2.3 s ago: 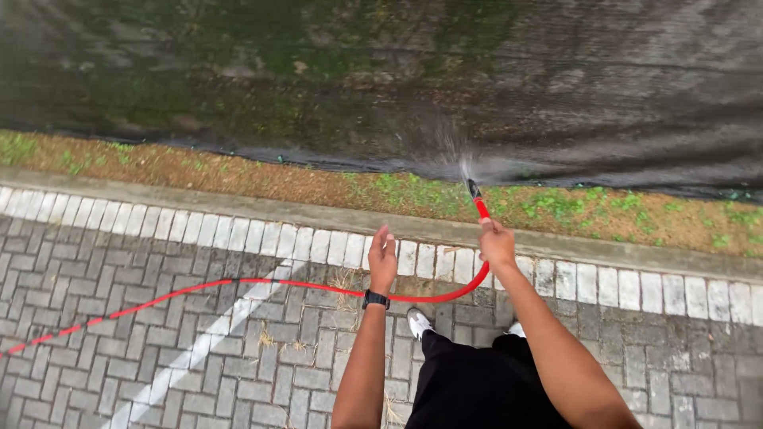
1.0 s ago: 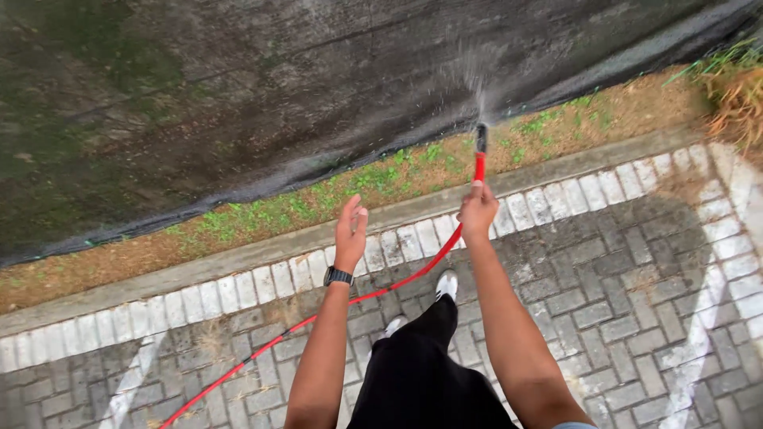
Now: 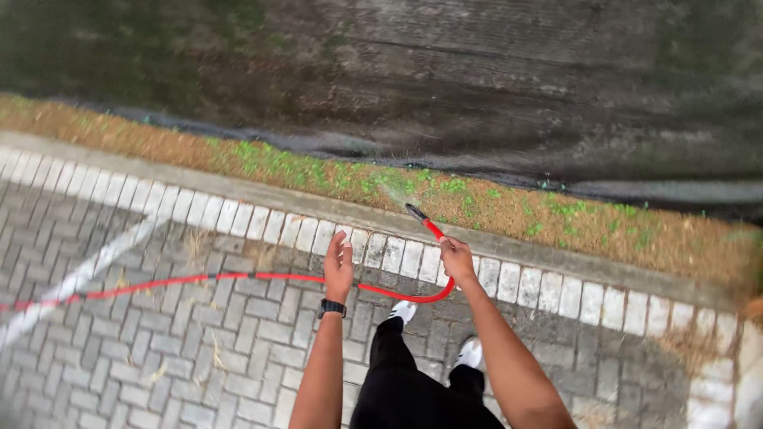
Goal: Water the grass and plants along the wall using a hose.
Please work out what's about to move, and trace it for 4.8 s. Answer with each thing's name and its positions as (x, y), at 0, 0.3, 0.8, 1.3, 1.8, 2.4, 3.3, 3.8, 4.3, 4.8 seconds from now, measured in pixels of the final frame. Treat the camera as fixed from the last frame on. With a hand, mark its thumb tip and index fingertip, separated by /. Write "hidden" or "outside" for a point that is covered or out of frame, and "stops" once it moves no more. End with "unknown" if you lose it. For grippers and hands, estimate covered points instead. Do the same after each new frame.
red garden hose with black nozzle: (387, 293) (395, 309) (337, 328) (397, 313) (648, 313) (649, 411) (730, 423) outside (745, 412) outside
left hand: (348, 246)/(343, 233) (355, 300)/(345, 287) (305, 339)/(289, 325) (361, 292)/(350, 275) (545, 292)/(538, 269) (693, 342)/(683, 316) (744, 344)/(736, 326) outside (757, 368)/(744, 351) outside
right hand: (443, 237)/(437, 240) (448, 240)/(437, 241) (374, 234)/(363, 232) (470, 229)/(455, 224) outside outside outside outside outside outside

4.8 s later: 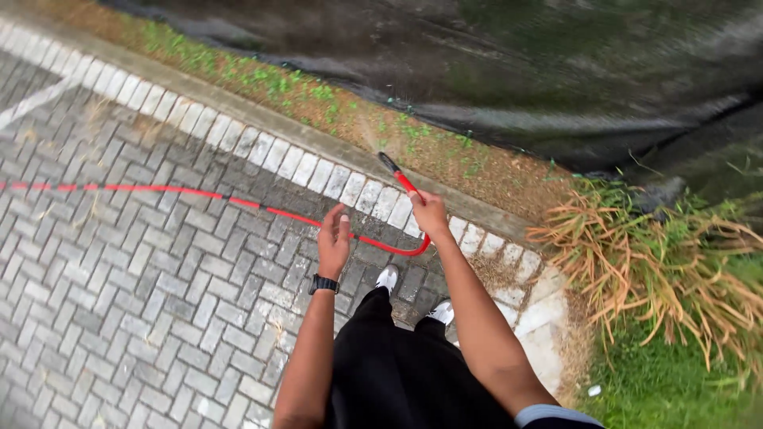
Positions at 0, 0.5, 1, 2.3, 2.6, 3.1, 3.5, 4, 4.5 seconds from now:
red garden hose with black nozzle: (376, 243) (333, 232) (309, 215) (266, 227) (254, 223) (271, 227) (289, 229) (317, 240) (392, 292)
left hand: (345, 218)/(342, 205) (294, 218)/(289, 207) (271, 192)/(270, 182) (318, 206)/(321, 218) (305, 211)/(309, 221) (322, 215)/(327, 226) (344, 219)/(344, 229) (383, 231)/(380, 242) (466, 284)/(453, 292)
right hand: (414, 189)/(413, 193) (372, 172)/(374, 180) (346, 155)/(348, 161) (284, 128)/(286, 142) (273, 136)/(274, 146) (300, 140)/(302, 153) (329, 144)/(330, 155) (381, 151)/(380, 161) (457, 197)/(454, 206)

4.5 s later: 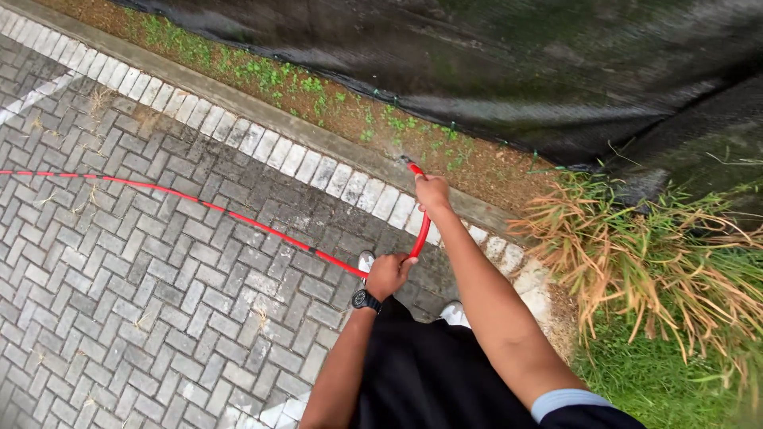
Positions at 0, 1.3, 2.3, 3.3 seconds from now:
red garden hose with black nozzle: (346, 266) (464, 348) (617, 377) (620, 401)
left hand: (416, 259)/(406, 268) (579, 369)/(558, 363) (635, 364)/(629, 355) (585, 324)/(586, 318)
right hand: (416, 175)/(413, 185) (664, 310)/(656, 308) (746, 342)/(739, 343) outside

